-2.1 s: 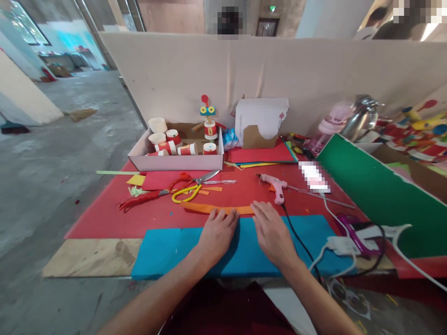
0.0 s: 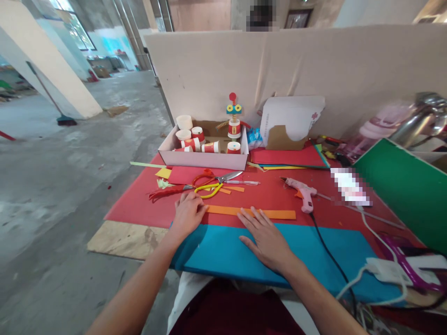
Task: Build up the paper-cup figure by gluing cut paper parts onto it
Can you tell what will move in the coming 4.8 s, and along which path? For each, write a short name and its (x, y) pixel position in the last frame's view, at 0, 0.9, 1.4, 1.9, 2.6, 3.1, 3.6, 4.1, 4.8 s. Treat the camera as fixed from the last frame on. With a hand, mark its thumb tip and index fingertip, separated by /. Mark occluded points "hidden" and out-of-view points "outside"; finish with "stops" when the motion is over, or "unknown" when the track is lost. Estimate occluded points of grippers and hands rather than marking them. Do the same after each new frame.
long orange paper strip: (247, 212) (249, 213) (249, 212) (247, 213) (246, 212) (248, 213) (249, 212) (249, 213) (252, 201)
left hand: (206, 205)/(203, 209) (248, 242)/(244, 213) (226, 236)/(220, 210) (245, 241)/(241, 213) (211, 230)/(207, 209) (237, 220)/(246, 213) (233, 219)/(243, 213) (242, 216)/(245, 217) (257, 202)/(248, 205)
right hand: (238, 238)/(236, 214) (238, 237)/(236, 214) (239, 234)/(235, 214) (238, 234)/(235, 216) (283, 235)/(278, 216) (250, 233)/(249, 213) (274, 226)/(276, 209) (290, 226)/(286, 218) (274, 200)/(271, 205)

